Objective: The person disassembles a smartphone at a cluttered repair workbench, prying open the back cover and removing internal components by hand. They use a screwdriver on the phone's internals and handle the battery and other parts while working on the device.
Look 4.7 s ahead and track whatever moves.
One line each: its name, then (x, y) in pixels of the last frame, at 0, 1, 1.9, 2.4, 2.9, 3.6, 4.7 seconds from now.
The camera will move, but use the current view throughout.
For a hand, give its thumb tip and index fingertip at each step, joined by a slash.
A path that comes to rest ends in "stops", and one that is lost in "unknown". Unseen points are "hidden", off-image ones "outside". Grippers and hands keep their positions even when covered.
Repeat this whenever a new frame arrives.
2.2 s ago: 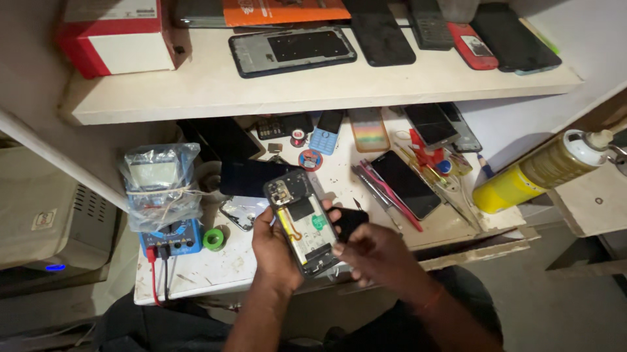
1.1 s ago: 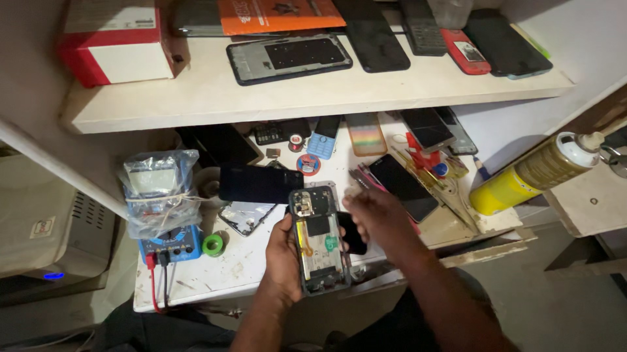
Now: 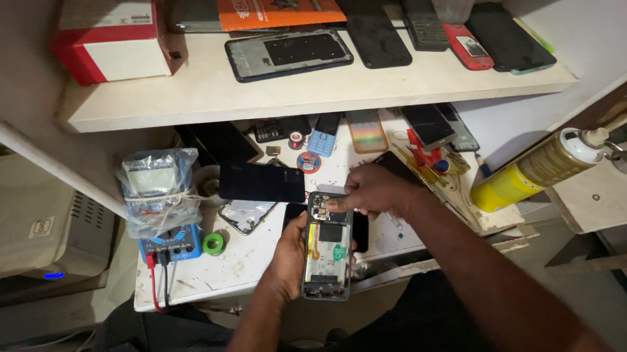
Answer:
opened smartphone with exposed battery: (327, 245) (328, 245) (333, 249) (332, 248) (328, 242) (325, 241) (315, 236)
black plastic phone midframe: (328, 247) (329, 247) (334, 250) (334, 249) (329, 243) (325, 242) (316, 237)
left hand: (302, 210)/(345, 225) (306, 210)/(347, 225) (320, 212)/(354, 236) (322, 209)/(355, 236) (307, 206)/(348, 224) (304, 207)/(346, 223) (290, 203)/(334, 212)
right hand: (329, 209)/(353, 204) (333, 212)/(348, 194) (347, 217)/(327, 199) (349, 216)/(346, 187) (339, 209)/(335, 192) (338, 205)/(343, 195) (370, 194)/(375, 190)

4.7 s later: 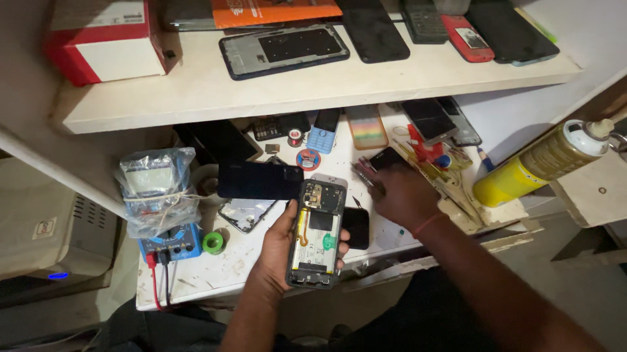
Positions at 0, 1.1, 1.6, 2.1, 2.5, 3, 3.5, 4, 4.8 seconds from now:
silver precision screwdriver: (363, 178) (354, 207) (350, 211) (347, 213) (341, 213) hidden hidden hidden (364, 206)
left hand: (291, 201)/(335, 209) (292, 202)/(338, 211) (295, 202)/(340, 214) (303, 204)/(344, 219) (306, 203)/(345, 217) (305, 202)/(345, 216) (308, 202)/(344, 217) (305, 203)/(344, 216) (301, 202)/(341, 213)
right hand: (372, 190)/(376, 186) (363, 214)/(364, 203) (354, 217)/(356, 207) (354, 223)/(354, 216) (346, 215)/(367, 220) (350, 210)/(372, 209) (351, 215)/(326, 196) (346, 211)/(346, 200) (351, 212)/(348, 205)

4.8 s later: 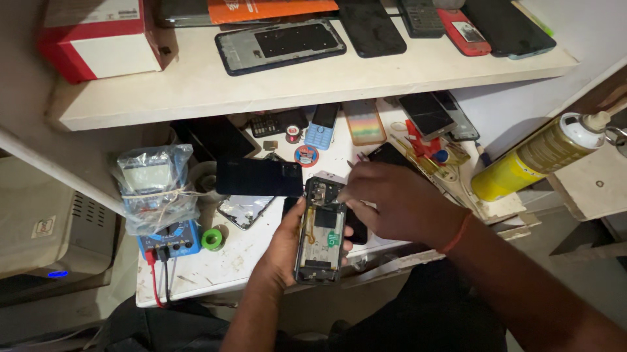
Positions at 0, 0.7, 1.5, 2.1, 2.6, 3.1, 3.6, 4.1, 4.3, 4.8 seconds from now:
opened smartphone with exposed battery: (320, 230) (319, 227) (320, 225) (327, 153) (337, 172) (291, 204) (299, 222) (306, 222) stops
black plastic phone midframe: (321, 231) (320, 228) (321, 226) hidden hidden (292, 206) (297, 223) (314, 221) (323, 222) (321, 229)
silver precision screwdriver: (362, 201) (372, 180) stops
left hand: (300, 198)/(339, 209) (291, 196)/(335, 203) (290, 196)/(339, 204) (334, 157)/(325, 159) (349, 187)/(329, 161) (256, 175)/(302, 177) (269, 199)/(304, 195) (285, 204)/(319, 207) (296, 215)/(321, 207) (305, 223)/(315, 196)
right hand: (350, 207)/(346, 201) (372, 189)/(370, 180) (354, 211)/(354, 201) (341, 213)/(343, 202) (340, 218)/(342, 209) (342, 213)/(343, 202) (310, 216)/(305, 196) (323, 202)/(323, 195) (328, 203)/(327, 196) (313, 210)/(307, 186)

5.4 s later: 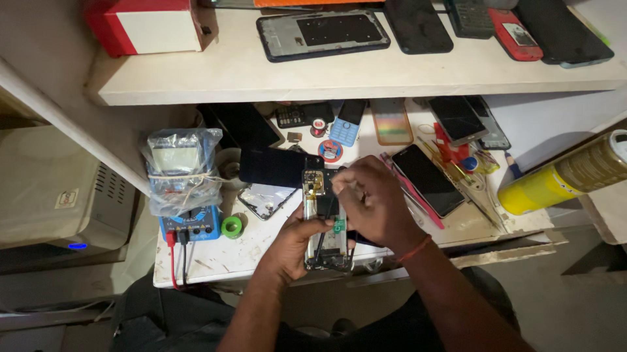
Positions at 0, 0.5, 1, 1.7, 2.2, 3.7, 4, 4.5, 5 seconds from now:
black plastic phone midframe: (338, 225) (341, 230) (344, 225) (344, 225) (345, 226) (353, 232) stops
left hand: (331, 227)/(337, 201) (331, 230)/(338, 200) (333, 228)/(339, 202) (308, 210)/(329, 205) (308, 211)/(328, 207) (333, 233)/(335, 200) stops
right hand: (333, 191)/(337, 179) (326, 197)/(329, 194) (323, 216)/(326, 214) (318, 225)/(321, 216) (327, 220)/(332, 215) (336, 213)/(329, 181) (334, 201)/(328, 185) (333, 189)/(332, 183) (339, 189)/(334, 185)

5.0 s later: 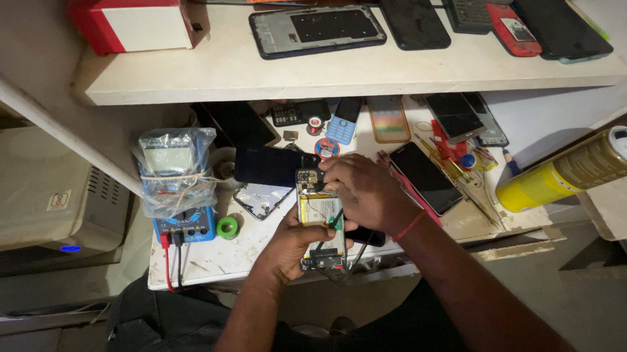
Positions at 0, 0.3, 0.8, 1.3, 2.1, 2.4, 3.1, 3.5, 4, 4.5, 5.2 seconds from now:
silver precision screwdriver: (392, 181) (392, 181) (392, 181) (392, 181) (392, 181) (392, 181) (392, 181) (392, 181) (392, 181) (394, 176) (411, 162)
right hand: (337, 188)/(332, 183) (336, 186)/(330, 182) (332, 208)/(330, 202) (333, 217)/(328, 205) (334, 219)/(328, 206) (335, 217)/(329, 206) (325, 212)/(325, 199) (339, 203)/(339, 191) (403, 194)/(407, 188) (396, 192)/(402, 195) (415, 169)/(418, 162)

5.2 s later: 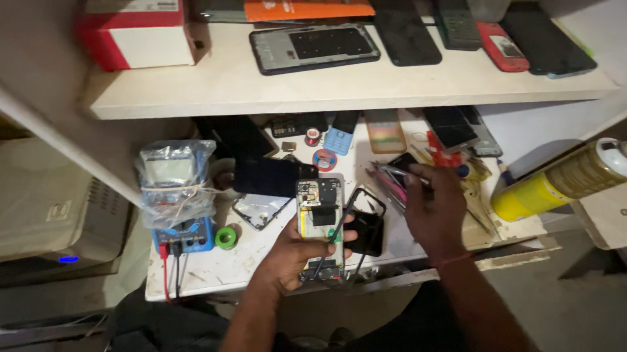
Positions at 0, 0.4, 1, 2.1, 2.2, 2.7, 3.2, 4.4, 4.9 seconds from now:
silver precision screwdriver: (404, 174) (354, 187) (342, 190) (332, 189) stops
right hand: (411, 179)/(415, 172) (364, 192)/(364, 184) (346, 193)/(347, 185) (328, 192)/(352, 193) (327, 195)/(341, 191) (326, 195)/(332, 187) (334, 201)/(337, 182) (332, 196)/(335, 187) (330, 198)/(334, 172)

